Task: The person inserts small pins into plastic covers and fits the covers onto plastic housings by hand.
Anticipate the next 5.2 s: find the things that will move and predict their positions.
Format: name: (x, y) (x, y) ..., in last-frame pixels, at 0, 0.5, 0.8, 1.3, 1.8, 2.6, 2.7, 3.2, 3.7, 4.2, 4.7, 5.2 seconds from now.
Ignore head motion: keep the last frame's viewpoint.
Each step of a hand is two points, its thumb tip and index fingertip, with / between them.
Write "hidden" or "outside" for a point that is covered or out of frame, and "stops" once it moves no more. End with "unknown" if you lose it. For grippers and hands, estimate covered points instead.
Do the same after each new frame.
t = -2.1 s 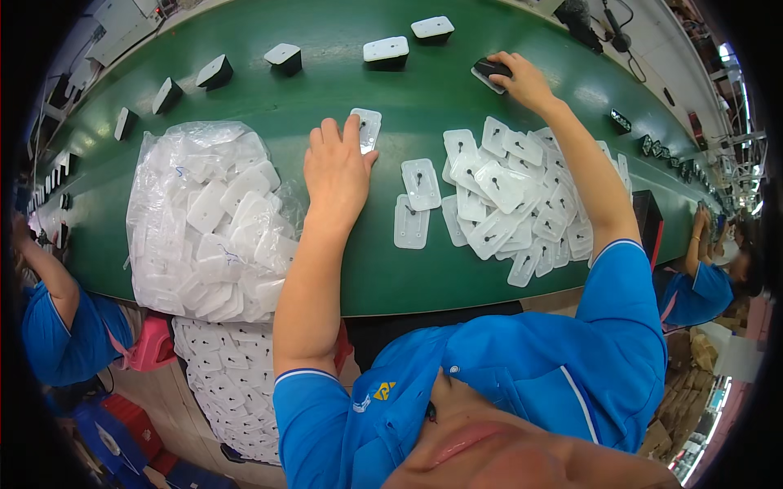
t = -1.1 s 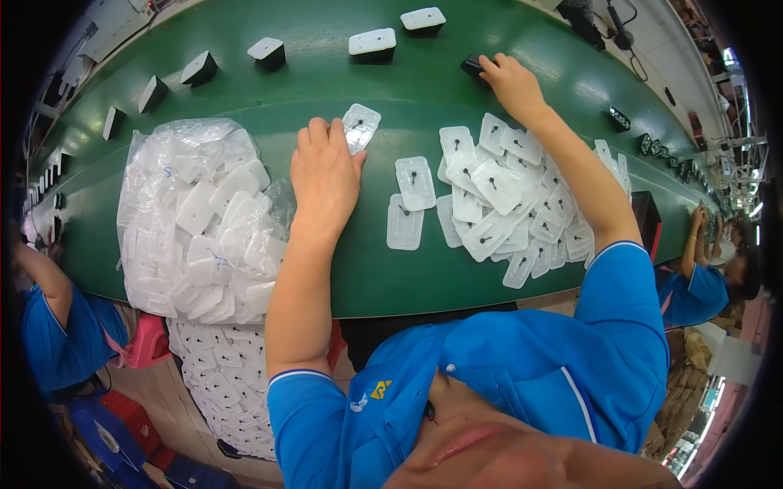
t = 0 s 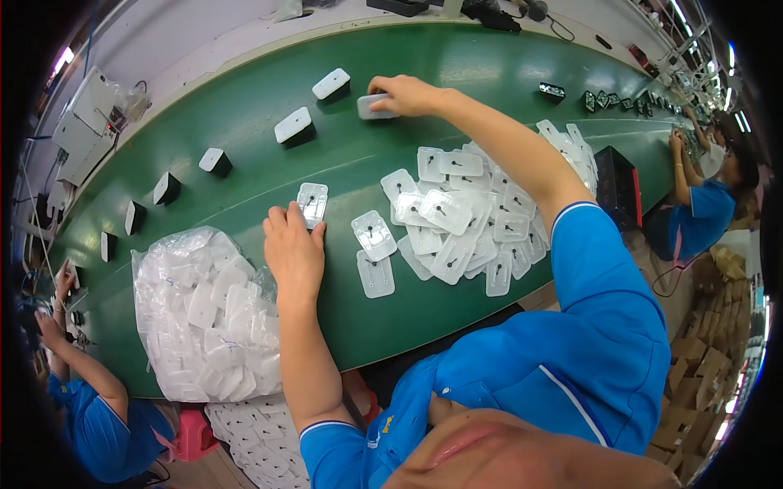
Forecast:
black housing with white cover: (377, 106) (362, 109) (339, 113) stops
black plastic housing: (552, 92) (552, 92) (552, 92) (537, 100) (509, 99) (458, 100) (454, 99) (359, 146) (316, 208) (318, 215) (306, 182) (303, 185)
translucent white plastic cover: (312, 203) (311, 205) (307, 207) (317, 219) (317, 218) (320, 214) (319, 214) (319, 211) (320, 227) (311, 211) (304, 195) (314, 193)
left hand: (317, 226)/(294, 205) (315, 229)/(293, 205) (312, 230)/(290, 208) (317, 243)/(300, 215) (320, 240)/(298, 215) (323, 233)/(301, 214) (320, 234)/(301, 214) (306, 219)/(293, 196) (281, 227)/(287, 202) (304, 239)/(300, 211) (308, 204)/(291, 199) (311, 194)/(306, 191)
right hand: (371, 109)/(371, 95) (352, 110)/(359, 101) (358, 91)/(373, 84) (530, 98)/(536, 92) (530, 96)/(538, 87) (460, 72)/(473, 77) (451, 87)/(455, 85) (376, 148)/(347, 131) (337, 198)/(305, 197) (338, 200)/(308, 200) (304, 192)/(292, 178) (309, 182)/(302, 172)

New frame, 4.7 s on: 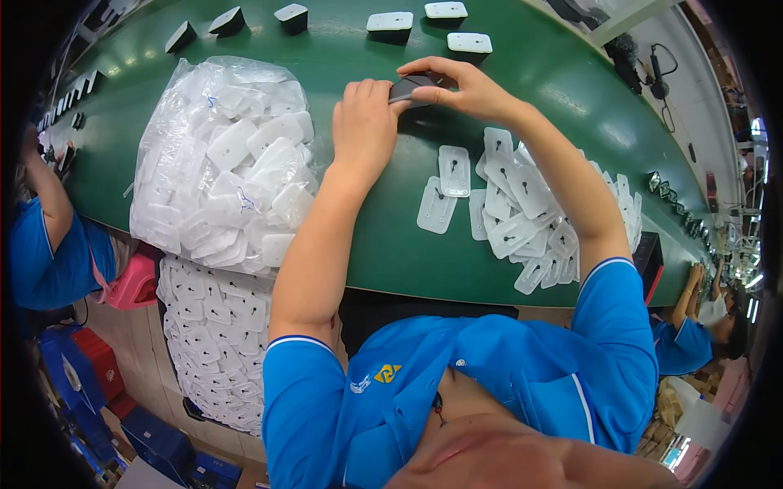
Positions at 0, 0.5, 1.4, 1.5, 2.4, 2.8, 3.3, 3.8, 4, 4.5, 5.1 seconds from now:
black plastic housing: (416, 84) (415, 84) (536, 77) (532, 75) (519, 66) stops
translucent white plastic cover: (410, 94) (425, 97) (539, 67) (536, 66) (522, 55) stops
translucent white plastic cover: (454, 170) (454, 170) (449, 152) (447, 151) (430, 124) (431, 115) (424, 118) (418, 118) (416, 117) (406, 133) (408, 109)
black plastic housing: (653, 181) (653, 181) (653, 181) (653, 181) (654, 175) (651, 173) (615, 107) (463, 108) (465, 109) (404, 121) (404, 120)
left hand: (404, 105)/(390, 91) (420, 97)/(411, 92) (438, 142)/(435, 110) (438, 140)/(440, 111) (422, 145)/(431, 126) (414, 139)/(413, 122) (406, 138)/(406, 97) (400, 125)/(408, 92) (400, 119)/(413, 90) (369, 109)/(397, 92) (369, 127)/(397, 103)
right hand: (415, 91)/(404, 73) (429, 85)/(420, 74) (544, 58)/(547, 66) (542, 58)/(546, 66) (641, 165)/(651, 163) (639, 165)/(651, 164) (604, 112)/(608, 86) (474, 114)/(470, 85) (480, 117)/(469, 84) (427, 122)/(410, 98) (432, 127)/(410, 107)

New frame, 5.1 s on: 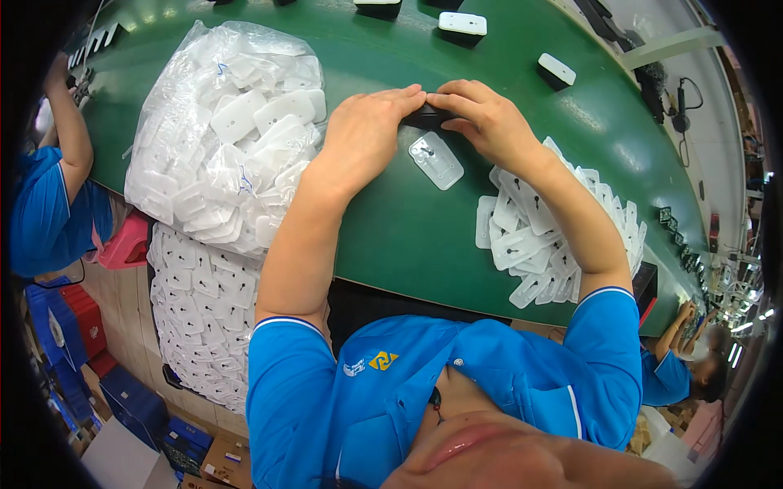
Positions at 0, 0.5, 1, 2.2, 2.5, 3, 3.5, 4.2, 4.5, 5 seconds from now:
translucent white plastic cover: (432, 105) (436, 84) (470, 96) (505, 59) stops
black plastic housing: (426, 115) (451, 74) (473, 83) (501, 78) stops
translucent white plastic cover: (436, 160) (436, 160) (436, 160) (434, 162) (431, 162) (444, 155) (434, 164) (455, 109) (456, 106) (459, 129)
small black pin: (428, 152) (428, 152) (428, 152) hidden hidden (472, 110) (482, 103) (471, 102) (467, 99) (451, 100)
left hand: (385, 114)/(419, 94) (422, 93)/(417, 69) (448, 91)/(443, 84) (414, 102)/(423, 98) (408, 107)/(428, 97) (438, 137)/(450, 118) (432, 161)/(425, 134) (449, 100)/(447, 94) (435, 86)/(442, 86) (443, 95)/(437, 92)
right hand: (451, 123)/(432, 100) (441, 88)/(432, 64) (463, 82)/(457, 68) (436, 149)/(434, 139) (436, 152)/(432, 144) (481, 113)/(470, 102) (487, 109)/(490, 103) (482, 109)/(482, 104) (478, 108)/(482, 105) (472, 106)/(476, 100)

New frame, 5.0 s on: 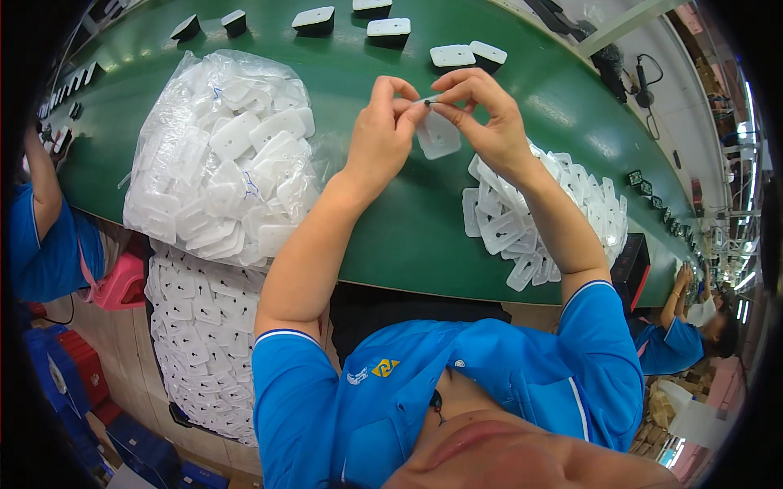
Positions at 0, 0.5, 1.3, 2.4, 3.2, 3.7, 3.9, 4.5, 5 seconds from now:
translucent white plastic cover: (437, 130) (444, 106) (436, 88) (424, 94) (439, 106) (439, 100) (435, 107) (410, 108) (382, 128)
small black pin: (427, 103) (428, 101) (430, 99) hidden hidden (430, 96) (426, 103) (412, 101) (385, 125)
left hand: (419, 101)/(413, 99) (450, 113)/(444, 99) (427, 103)/(428, 99) (420, 100)/(417, 94) (427, 113)/(427, 105) (413, 94)/(415, 84) (412, 95)/(411, 85) (392, 102)/(399, 98) (365, 116)/(371, 111)
right hand: (446, 107)/(448, 101) (446, 83)/(450, 80) (445, 105)/(454, 104) (439, 101)/(447, 76) (436, 115)/(445, 107) (442, 99)/(438, 105) (442, 94)/(436, 101) (476, 105)/(468, 108) (620, 148)/(631, 152)

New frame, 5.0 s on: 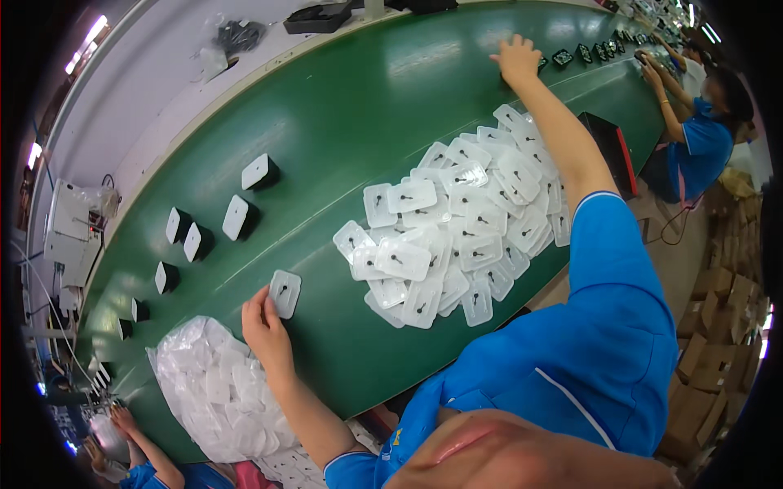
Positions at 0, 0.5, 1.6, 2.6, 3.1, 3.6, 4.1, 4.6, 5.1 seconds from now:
translucent white plastic cover: (284, 293) (285, 287) (275, 316) (275, 334) (265, 324) (255, 314) (250, 317) (259, 222) (274, 186)
black plastic housing: (509, 76) (506, 79) (284, 258) (270, 323) (273, 311) (246, 305) (243, 305) (274, 222) (289, 190)
left hand: (266, 300)/(266, 289) (291, 302)/(268, 285) (294, 296)/(268, 269) (271, 321)/(270, 288) (286, 305)/(269, 285) (269, 277)/(268, 272) (265, 278)/(265, 272) (266, 270)/(265, 263) (274, 268)/(272, 262)
right hand: (488, 55)/(500, 46) (491, 64)/(503, 62) (320, 217)/(294, 204) (308, 277)/(279, 278) (302, 269)/(273, 272) (275, 273)/(259, 264) (269, 274)/(257, 262) (276, 182)/(273, 173) (283, 158)/(294, 155)

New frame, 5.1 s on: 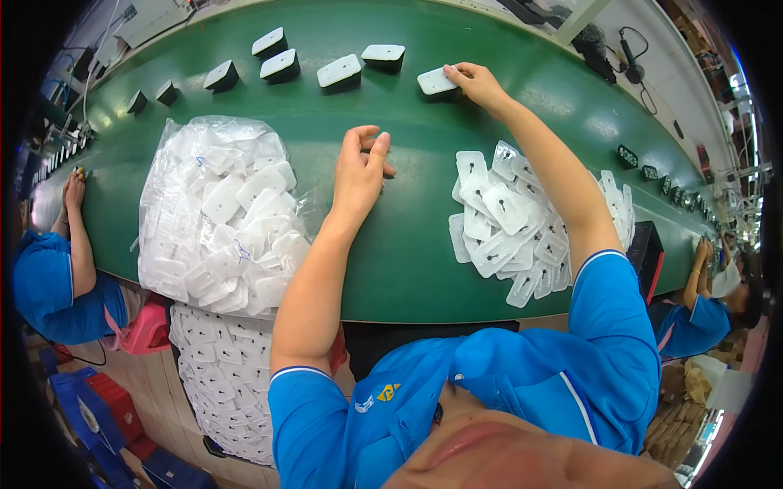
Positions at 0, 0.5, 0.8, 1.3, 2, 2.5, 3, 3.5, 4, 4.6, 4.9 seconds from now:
translucent white plastic cover: (438, 79) (412, 75) stops
black plastic housing: (443, 93) (414, 90) stops
black plastic housing: (626, 156) (626, 156) (626, 156) (612, 149) (517, 103) (539, 110) stops
translucent white plastic cover: (471, 167) (471, 167) (471, 167) (471, 167) (471, 167) (471, 167) (471, 167) (471, 167) (458, 166) (415, 147) (411, 157)
left hand: (386, 136)/(377, 132) (399, 159)/(396, 147) (381, 153)/(384, 152) (374, 151)/(378, 153) (391, 155)/(391, 153) (395, 158)/(393, 155) (393, 158)/(393, 155) (398, 158)/(395, 155) (402, 159)/(398, 156) (395, 152)/(388, 138) (393, 145)/(392, 139)
right hand: (444, 69)/(445, 76) (527, 74)/(527, 81) (605, 116)/(609, 113) (608, 157)/(612, 144) (512, 116)/(518, 97) (530, 117)/(541, 94) (490, 177)/(491, 155) (502, 159)/(503, 144) (455, 164)/(455, 148) (418, 130)/(416, 123) (417, 138)/(411, 130)

